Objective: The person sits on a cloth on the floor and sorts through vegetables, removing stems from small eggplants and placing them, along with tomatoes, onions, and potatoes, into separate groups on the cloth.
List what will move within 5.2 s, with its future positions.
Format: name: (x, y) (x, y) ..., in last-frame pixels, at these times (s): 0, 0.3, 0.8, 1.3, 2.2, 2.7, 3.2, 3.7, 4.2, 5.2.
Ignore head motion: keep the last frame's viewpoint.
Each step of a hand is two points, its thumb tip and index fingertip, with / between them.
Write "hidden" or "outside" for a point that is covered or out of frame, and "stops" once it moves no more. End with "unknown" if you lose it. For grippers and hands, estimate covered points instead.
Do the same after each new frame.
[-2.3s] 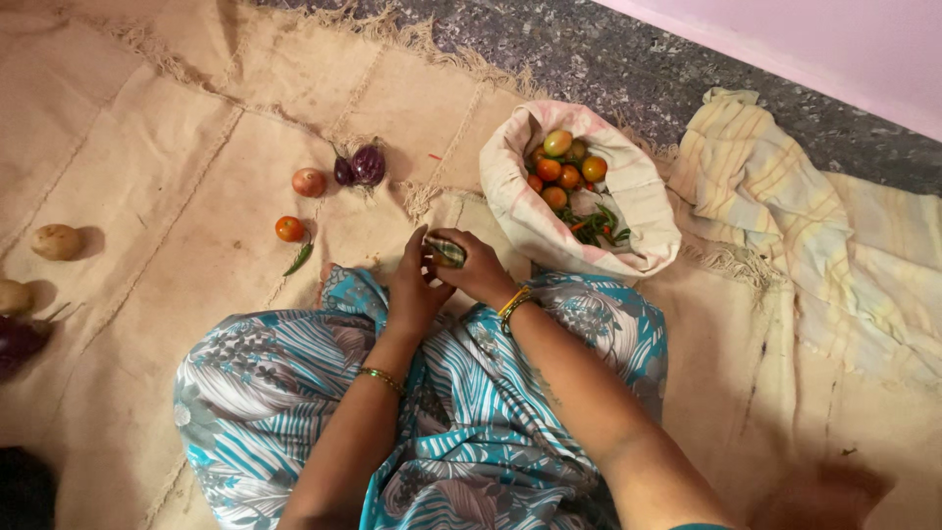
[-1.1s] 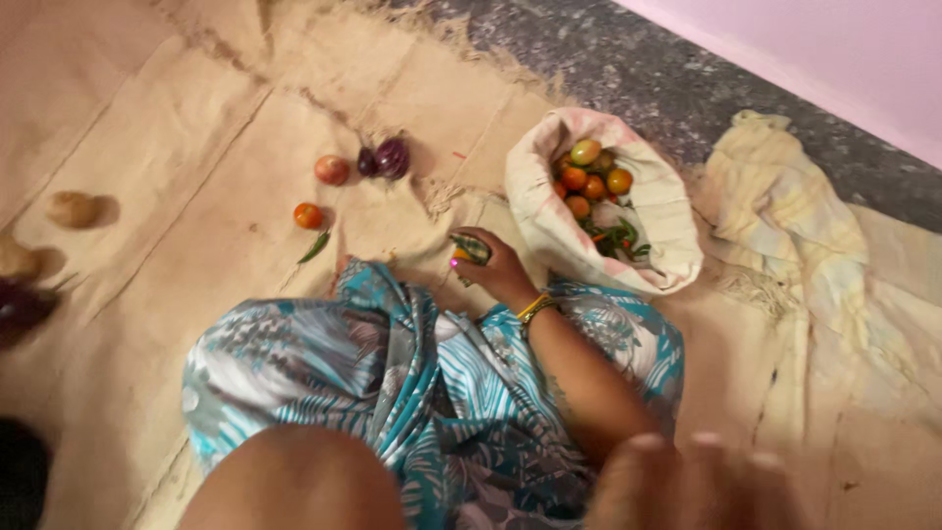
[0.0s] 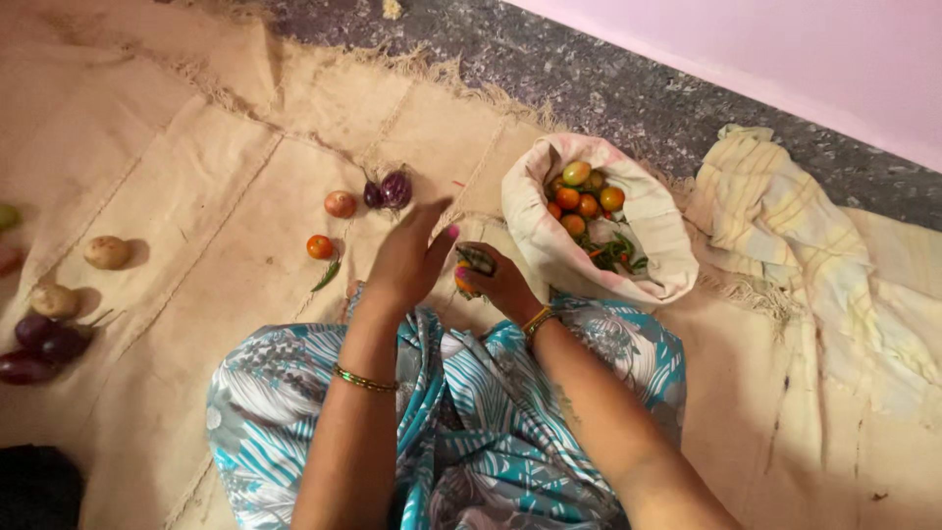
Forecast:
orange-yellow tomato: (467, 280) (464, 278) (460, 279) (441, 263) (438, 262) (443, 264) (440, 262) (437, 256) (452, 269) (448, 270)
left hand: (455, 228)/(450, 194) (465, 287)/(463, 260) (465, 292)/(456, 268) (440, 269)/(434, 251) (434, 266)/(433, 250) (443, 272)/(437, 250) (436, 270)/(432, 258) (425, 259)/(437, 257) (461, 287)/(443, 253) (459, 286)/(445, 251)
right hand: (460, 273)/(458, 249) (471, 261)/(457, 255) (472, 268)/(462, 253) (472, 272)/(463, 256) (464, 278)/(458, 262) (475, 265)/(463, 252) (477, 266)/(468, 253) (476, 268)/(459, 256) (482, 263)/(472, 253) (472, 274)/(470, 267)

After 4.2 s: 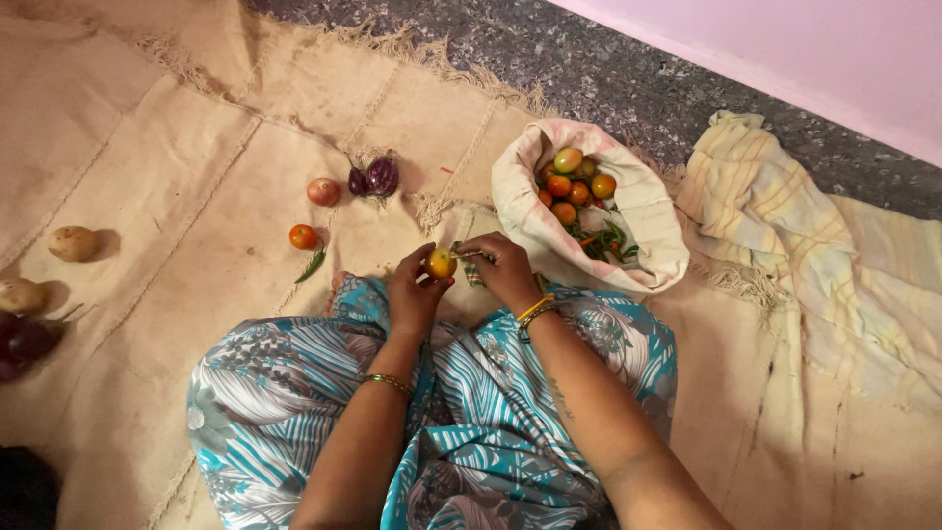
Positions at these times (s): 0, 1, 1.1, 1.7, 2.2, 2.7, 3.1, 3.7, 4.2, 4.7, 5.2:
orange-yellow tomato: (442, 264) (438, 264) (439, 263) (441, 266) (438, 264) (435, 260) (431, 256) (427, 257) (415, 261) (421, 262) (423, 264)
small green checked cloth: (471, 264) (468, 272) (474, 274) (476, 266) (474, 266) (475, 269) (468, 270) (468, 262) (444, 264) (430, 274) (439, 260)
left hand: (451, 281)/(431, 247) (450, 281)/(433, 245) (450, 282)/(431, 245) (453, 282)/(432, 246) (448, 282)/(429, 247) (447, 277)/(427, 247) (430, 266)/(420, 247) (406, 255)/(419, 254) (393, 251)/(417, 256) (406, 252)/(423, 260) (401, 255)/(424, 260)
right hand: (473, 257)/(462, 247) (462, 269)/(460, 262) (465, 273)/(462, 265) (467, 265)/(463, 249) (472, 268)/(463, 255) (471, 267)/(461, 251) (464, 263)/(456, 250) (466, 263)/(459, 252) (452, 285)/(440, 272) (448, 296)/(429, 282) (454, 272)/(445, 255)

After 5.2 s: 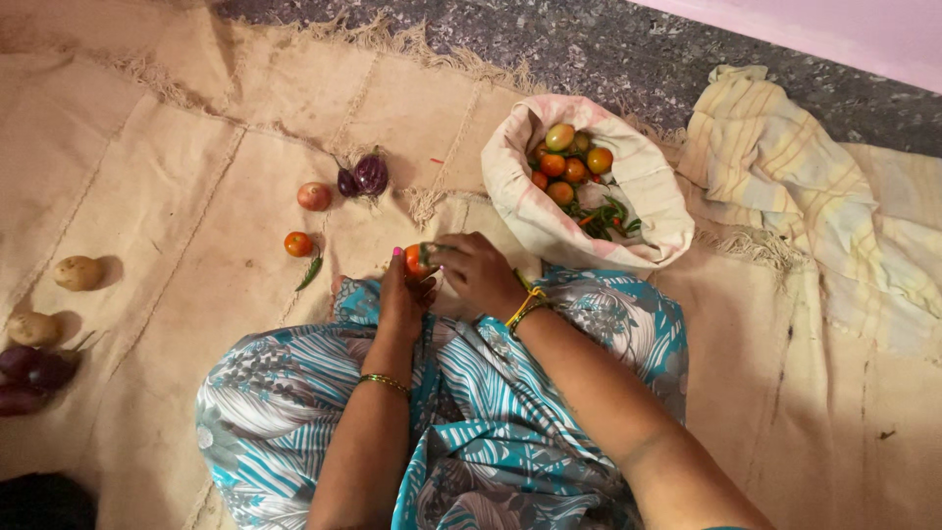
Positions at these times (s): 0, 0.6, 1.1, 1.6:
small green checked cloth: (430, 256) (458, 262) (459, 267) (422, 266)
right hand: (446, 266)/(435, 250) (450, 263)/(443, 252) (450, 261)/(444, 246) (439, 284)/(418, 274)

